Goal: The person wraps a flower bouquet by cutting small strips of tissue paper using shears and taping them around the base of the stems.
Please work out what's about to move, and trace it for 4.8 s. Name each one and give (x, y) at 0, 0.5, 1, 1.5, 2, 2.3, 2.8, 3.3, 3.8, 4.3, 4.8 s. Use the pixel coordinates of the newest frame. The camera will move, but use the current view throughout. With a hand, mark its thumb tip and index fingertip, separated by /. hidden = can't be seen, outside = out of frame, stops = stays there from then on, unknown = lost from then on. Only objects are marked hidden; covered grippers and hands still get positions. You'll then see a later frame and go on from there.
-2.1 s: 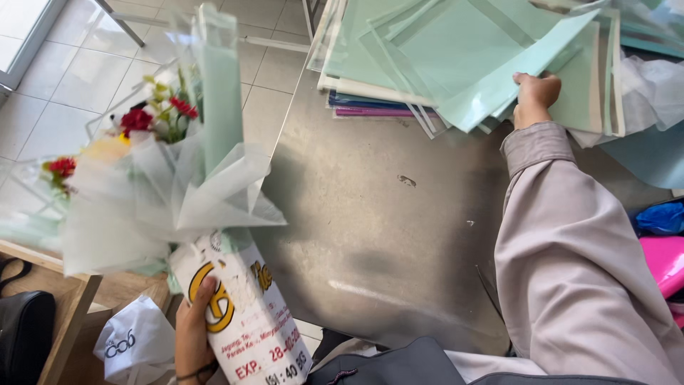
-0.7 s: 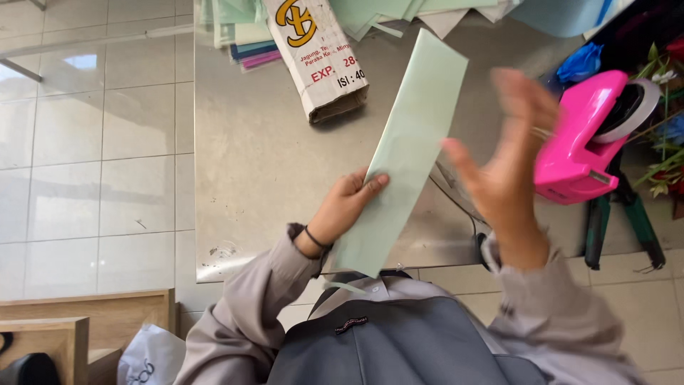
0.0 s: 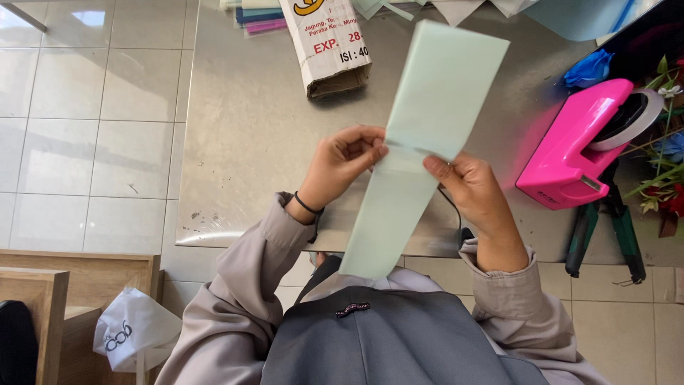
mint wrapping paper strip with clear border: (417, 155) (389, 198) (426, 167) (397, 190) (396, 187) (386, 176) (390, 175) (388, 174) (393, 201) (374, 191) (364, 140)
black-handled scissors: (457, 217) (457, 217) (457, 217) (457, 217) (457, 217) (461, 205) (522, 207) (489, 225) (471, 208) (455, 210) (441, 164)
left hand: (386, 150)/(388, 135) (395, 164)/(395, 154) (405, 154)/(406, 140) (398, 163)/(399, 155) (406, 154)/(405, 155) (387, 145)/(384, 149) (389, 141)/(395, 141) (382, 142)/(396, 134) (403, 173)/(410, 167) (387, 164)/(391, 159) (354, 113)/(354, 103)
right hand: (431, 160)/(419, 158) (438, 156)/(423, 146) (416, 155)/(426, 157) (427, 148)/(412, 144) (422, 155)/(424, 114) (465, 239)/(478, 209) (525, 269)/(496, 227) (547, 272)/(476, 248) (545, 257)/(455, 236) (515, 245)/(461, 241) (462, 195)/(473, 162)

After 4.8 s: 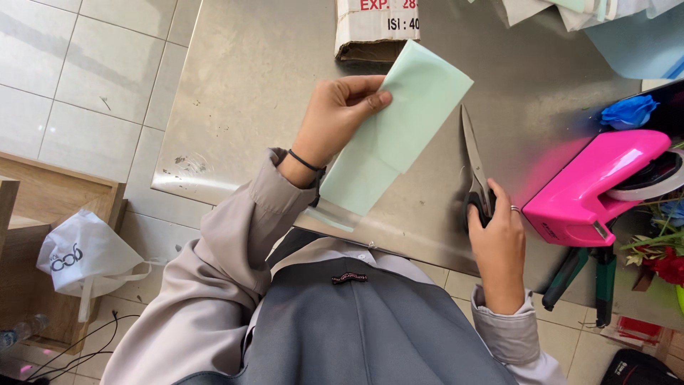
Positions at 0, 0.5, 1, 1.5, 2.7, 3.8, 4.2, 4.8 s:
mint wrapping paper strip with clear border: (395, 130) (440, 138) (400, 159) (402, 155) (397, 144) (380, 148) (383, 161) (387, 193)
small mint paper offcut: hidden hidden (438, 117) (444, 141) stops
black-handled scissors: (478, 182) (485, 189) (485, 189) (485, 189) (485, 189) (464, 253) (444, 244) (444, 233)
left hand: (394, 97)/(396, 84) (434, 111)/(438, 93) (387, 155)/(383, 149) (402, 161)/(386, 158) (380, 127)/(381, 129) (381, 122)/(383, 133) (387, 140)/(344, 146) (396, 175)/(349, 157)
right hand: (472, 210)/(493, 180) (425, 181)/(431, 164) (411, 176)/(459, 150) (415, 187)/(426, 154) (437, 185)/(448, 173) (472, 320)/(438, 237) (488, 296)/(418, 264) (478, 282)/(425, 265)

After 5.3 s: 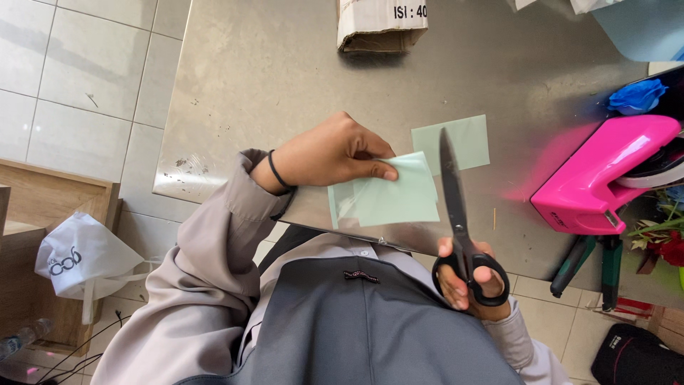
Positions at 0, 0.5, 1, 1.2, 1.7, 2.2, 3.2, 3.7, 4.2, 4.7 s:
wrapped flower bouquet with cardboard base: (382, 24) (382, 24) (382, 24) outside (343, 11) stops
mint wrapping paper strip with clear border: (385, 195) (346, 157) (339, 125) (294, 130) (333, 198) (362, 145) (350, 128) (361, 124) (349, 122) (348, 116)
black-handled scissors: (461, 230) (526, 160) (510, 146) stops
left hand: (397, 178)/(377, 179) (339, 133)/(342, 136) (325, 112)/(337, 96) (287, 114)/(300, 103) (332, 212)/(339, 218) (350, 179)/(354, 179) (326, 155)/(344, 96) (332, 119)/(356, 81) (352, 126)/(336, 121) (345, 115)/(338, 72)
right hand: (481, 277)/(442, 255) (515, 182)/(538, 166) (415, 50)/(441, 23) outside (418, 179)/(383, 147) (454, 145)/(501, 127) (374, 139)/(381, 143) (386, 127)/(391, 127) (382, 114)/(373, 119) (388, 132)/(383, 125)

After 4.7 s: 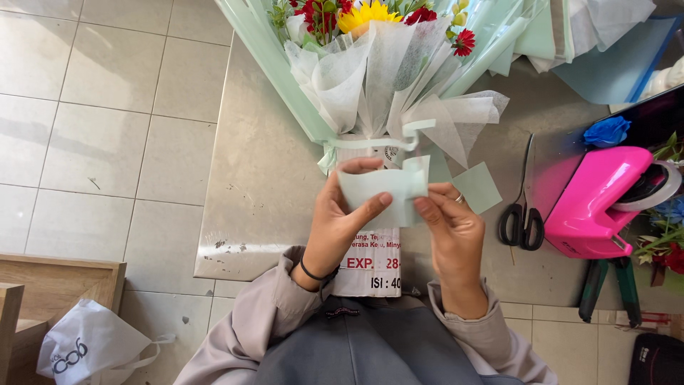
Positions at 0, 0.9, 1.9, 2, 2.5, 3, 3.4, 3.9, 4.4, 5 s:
mint wrapping paper strip with clear border: (385, 192) (399, 167) (415, 189) (408, 183) (400, 176) (414, 177) (417, 185) (388, 171) (393, 171) (401, 175)
left hand: (389, 195)/(374, 159) (395, 204)/(381, 159) (381, 203)/(382, 197) (378, 202)/(372, 212) (380, 200)/(374, 211) (367, 199)/(373, 190) (363, 199)/(377, 190) (389, 206)/(386, 200) (388, 207)/(383, 197) (389, 204)/(384, 193)
right hand: (420, 200)/(413, 194) (403, 200)/(408, 176) (482, 127)/(473, 135) (482, 148)/(479, 142) (514, 155)/(524, 106) (478, 159)/(498, 117) (449, 162)/(448, 180) (397, 204)/(402, 198) (397, 202)/(406, 203) (396, 203)/(396, 201)

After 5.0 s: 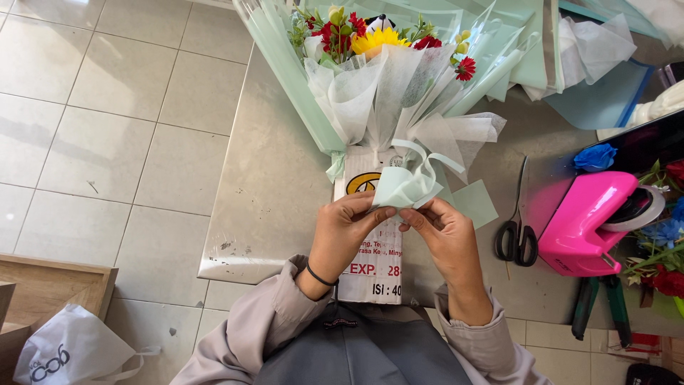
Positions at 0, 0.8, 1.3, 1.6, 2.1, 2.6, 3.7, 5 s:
mint wrapping paper strip with clear border: (406, 184) (412, 187) (399, 163) (406, 164) (386, 122) (386, 123) (383, 127) (375, 125)
left hand: (395, 211)/(390, 200) (398, 214)/(393, 219) (392, 187)/(384, 200) (396, 188)/(391, 199) (382, 147)/(372, 156) (374, 148)/(366, 157) (366, 185)/(377, 153) (374, 177)/(375, 151)
right hand: (401, 210)/(401, 208) (400, 208)/(403, 196) (391, 201)/(394, 199) (391, 198)/(396, 198) (382, 176)/(376, 162) (377, 172)/(372, 158) (383, 174)/(375, 162) (594, 215)/(592, 208)

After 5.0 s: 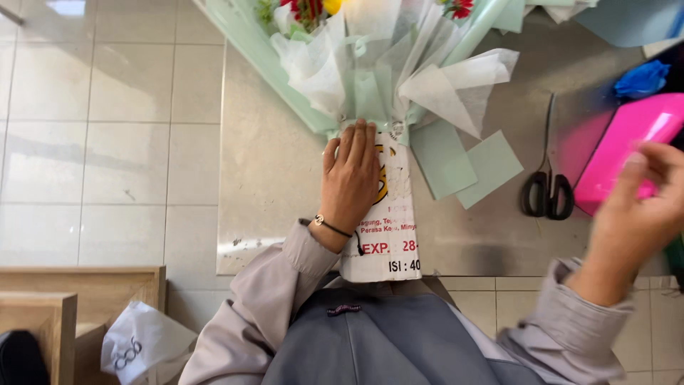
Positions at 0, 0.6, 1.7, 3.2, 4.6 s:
mint wrapping paper strip with clear border: (367, 94) (374, 94) (395, 91) (369, 89) (406, 97)
pink tape dispenser: (631, 144) (637, 143) (553, 108) stops
left hand: (374, 153)/(371, 123) (377, 150)/(376, 122) (389, 154)/(394, 126) (375, 153)/(373, 125) (397, 155)/(404, 128)
right hand: (641, 159)/(639, 151) (604, 184)/(669, 179) (611, 163)/(609, 168) (389, 122)/(400, 124) (603, 139)/(597, 142)

